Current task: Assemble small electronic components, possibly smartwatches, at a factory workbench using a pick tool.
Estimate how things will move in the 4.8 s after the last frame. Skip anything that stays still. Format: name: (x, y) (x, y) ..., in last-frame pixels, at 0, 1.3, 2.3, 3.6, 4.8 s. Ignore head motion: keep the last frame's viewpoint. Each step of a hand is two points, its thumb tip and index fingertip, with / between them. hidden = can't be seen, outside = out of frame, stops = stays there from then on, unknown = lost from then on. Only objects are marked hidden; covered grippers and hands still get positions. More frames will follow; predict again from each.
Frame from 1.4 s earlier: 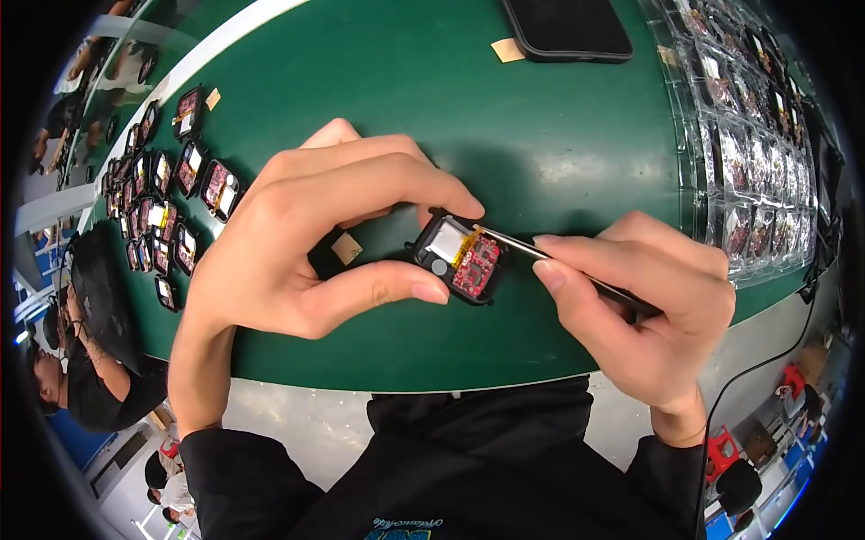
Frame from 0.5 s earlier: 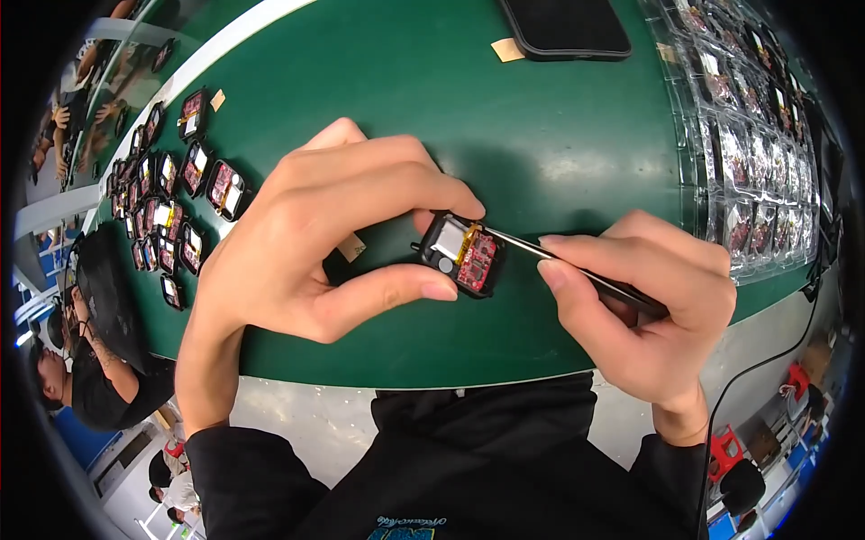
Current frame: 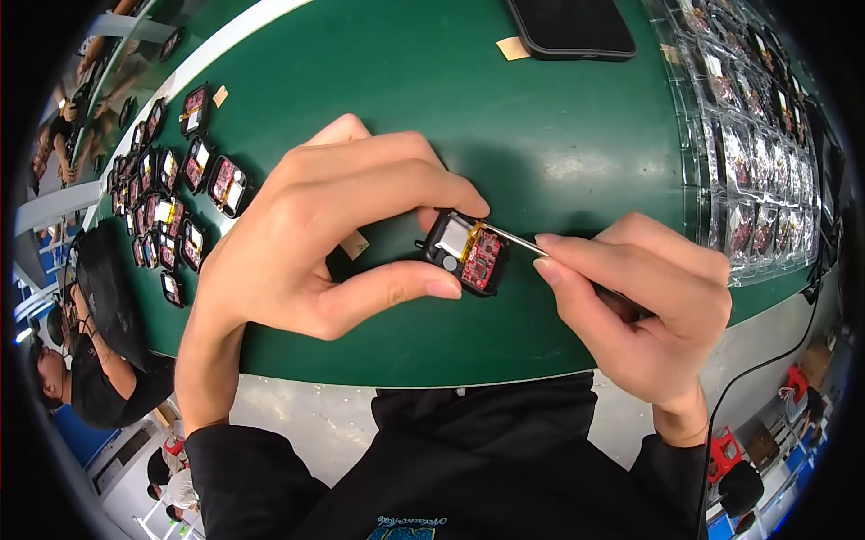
metal tweezers: (543, 252) (515, 248) (522, 264) (693, 277) (566, 250)
open black smartwatch case with red circuit board: (170, 43) (170, 43) (170, 43) (170, 43) (475, 239)
right hand: (557, 260)/(547, 236) (557, 278)/(544, 259) (487, 293)/(518, 226) (700, 294)/(701, 240) (553, 252)/(551, 229)

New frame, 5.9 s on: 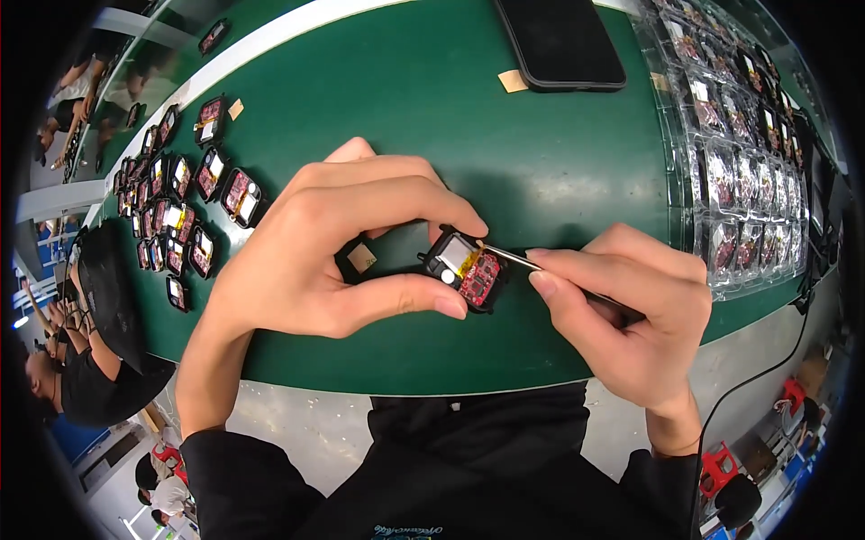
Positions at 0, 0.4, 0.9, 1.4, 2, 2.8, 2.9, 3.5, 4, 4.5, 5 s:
metal tweezers: (560, 278) (558, 281) (554, 286) (515, 273) (502, 264) (523, 263) (530, 261) (709, 238) (737, 52) (675, 256) (571, 270)
open black smartwatch case with red circuit board: (465, 269) (464, 271) (464, 276) (463, 279) (466, 271) (452, 310) (466, 317) (768, 284) (742, 54) hidden hidden
open black smartwatch case with red circuit board: (214, 36) (214, 36) (214, 36) (214, 36) (214, 36) (214, 36) (214, 36) outside (484, 195) (435, 247) (445, 279)
left hand: (447, 331)/(461, 228) (445, 328)/(463, 231) (448, 330)/(464, 241) (449, 329)/(462, 243) (448, 319)/(466, 232) (441, 283)/(491, 211) (435, 280)/(494, 212) (317, 1)/outside (468, 222)/(508, 183) (440, 281)/(458, 191) (448, 301)/(475, 218)
right hand: (548, 279)/(539, 255) (546, 277)/(541, 261) (540, 282)/(535, 264) (540, 287)/(535, 267) (534, 291)/(530, 273) (488, 295)/(499, 236) (489, 295)/(506, 240) (670, 256)/(714, 202) (734, 53)/(745, 62) (649, 252)/(648, 209) (553, 269)/(554, 255)

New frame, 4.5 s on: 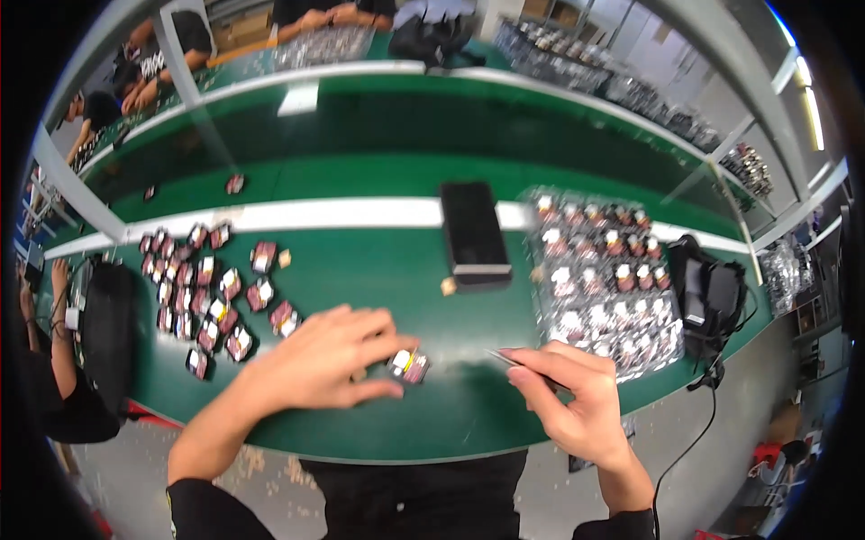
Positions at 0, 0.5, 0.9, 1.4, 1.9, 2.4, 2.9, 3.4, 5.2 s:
metal tweezers: (530, 370) (476, 388) (468, 389) (451, 381) (465, 393) (465, 396) (465, 398) (462, 400) (686, 323)
open black smartwatch case with red circuit board: (408, 364) (414, 380) (415, 377) (415, 372) (410, 378) (411, 379) (412, 380) (412, 382) (681, 326)
open black smartwatch case with red circuit board: (235, 182) (235, 182) (235, 182) (235, 182) hidden hidden hidden hidden (332, 173)
left hand: (400, 394)/(414, 345) (404, 407)/(422, 360) (401, 410)/(420, 359) (406, 407)/(414, 359) (393, 418)/(409, 366) (393, 424)/(405, 368) (392, 421)/(402, 373) (390, 421)/(400, 376) (341, 180)/(348, 155)
right hand: (515, 371)/(511, 349) (467, 389)/(466, 380) (460, 388)/(457, 379) (462, 392)/(458, 370) (461, 395)/(454, 380) (459, 397)/(451, 384) (457, 397)/(449, 383) (456, 398)/(448, 383) (656, 336)/(673, 331)

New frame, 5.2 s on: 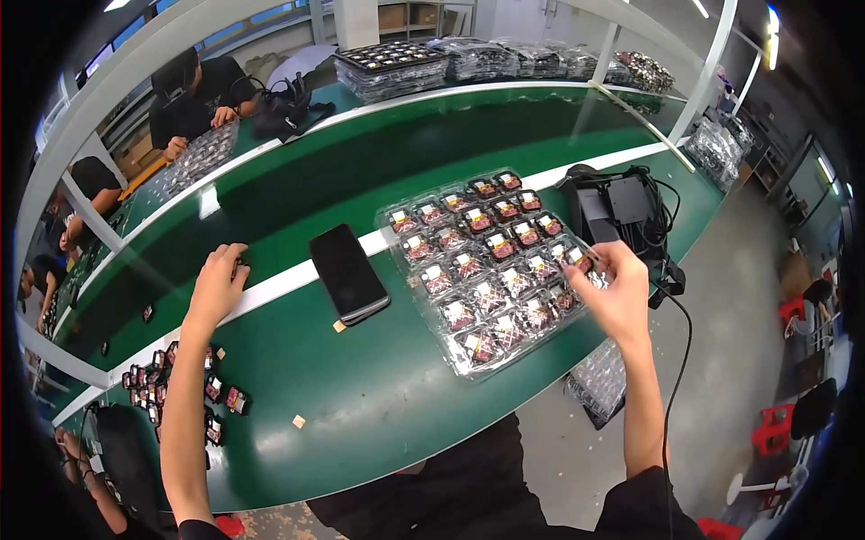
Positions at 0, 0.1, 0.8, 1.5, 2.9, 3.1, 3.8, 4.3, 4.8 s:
metal tweezers: (589, 251) (593, 249) (383, 399) (385, 398) (376, 399) (377, 401) (376, 404) (377, 405) (381, 378)
open black smartwatch case with red circuit board: (577, 258) (580, 253) (558, 252) stops
open black smartwatch case with red circuit board: (238, 267) (238, 264) (326, 383) (335, 399) stops
left hand: (243, 272)/(240, 249) (244, 270)/(242, 247) (337, 416)/(321, 358) (342, 429)/(337, 383) (336, 438)/(332, 392) (335, 441)/(331, 394) (340, 440)/(334, 401) (340, 440)/(332, 400) (338, 433)/(339, 389)
right hand: (562, 279)/(580, 264) (573, 265)/(592, 255) (386, 404)/(377, 391) (382, 399)/(377, 392) (381, 402)/(367, 391) (382, 403)/(368, 394) (381, 406)/(367, 397) (382, 406)/(369, 397) (380, 389)/(375, 376)

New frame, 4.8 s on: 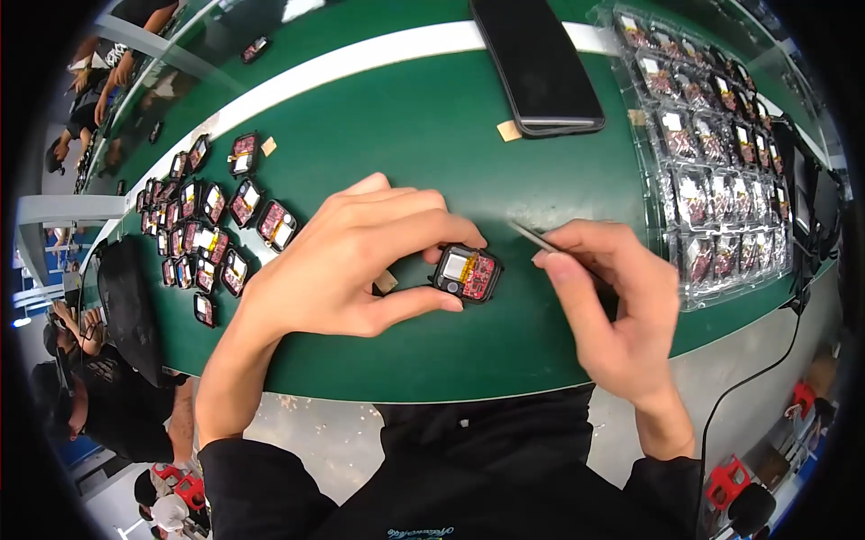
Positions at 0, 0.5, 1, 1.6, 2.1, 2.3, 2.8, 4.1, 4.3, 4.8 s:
metal tweezers: (557, 251) (512, 287) (721, 160) (734, 65) (554, 323) (573, 285) (563, 291) (551, 298) stops
open black smartwatch case with red circuit board: (466, 273) (485, 283) (689, 139) (702, 57) stops
open black smartwatch case with red circuit board: (254, 49) (254, 49) (278, 38) (351, 111) (483, 264) (482, 266) (482, 280) (475, 294) stops
left hand: (441, 312)/(471, 242) (432, 292)/(494, 231) (282, 48)/(280, 20) (451, 250)/(516, 222) (465, 311)/(486, 230) (465, 304)/(485, 233) (460, 318)/(477, 245) (449, 341)/(471, 257) (449, 341)/(470, 258) (454, 340)/(465, 271)
right hand: (547, 266)/(552, 244) (481, 308)/(502, 261) (693, 170)/(716, 131) (717, 56)/(722, 64) (538, 331)/(536, 303) (553, 290)/(554, 262) (553, 290)/(545, 272) (550, 297)/(539, 276) (547, 300)/(537, 279) (542, 301)/(529, 279)

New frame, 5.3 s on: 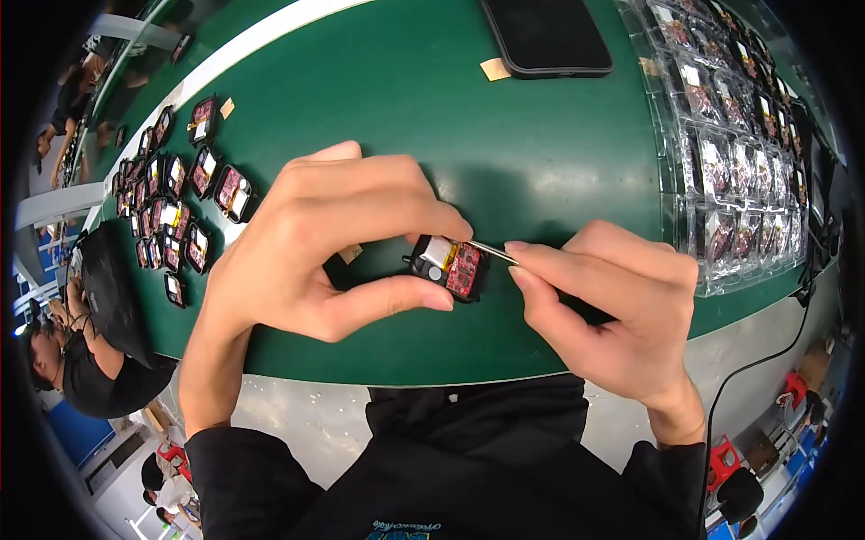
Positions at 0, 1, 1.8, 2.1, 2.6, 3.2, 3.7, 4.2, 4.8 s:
metal tweezers: (511, 259) (499, 267) (683, 278) (793, 207) (791, 261) (562, 245) (563, 261) (543, 261) (507, 240)
open black smartwatch case with red circuit board: (447, 266) (466, 254) (688, 266) (787, 193) (789, 183) (789, 183) (789, 183) hidden hidden
open black smartwatch case with red circuit board: (181, 47) (181, 47) (213, 31) (231, 14) (472, 181) (436, 208) (458, 248) stops
left hand: (430, 314)/(442, 232) (427, 288)/(476, 200) (222, 33)/(215, 17) (231, 19)/outside (458, 234)/(510, 184) (409, 274)/(448, 149) (426, 289)/(449, 201) (430, 303)/(446, 206) (438, 303)/(448, 201)
right hand: (533, 272)/(513, 248) (470, 294)/(486, 223) (642, 291)/(699, 236) (774, 201)/(794, 199) (773, 236)/(785, 214) (534, 249)/(535, 211) (544, 259)/(545, 234) (530, 263)/(525, 246) (530, 255)/(522, 223)

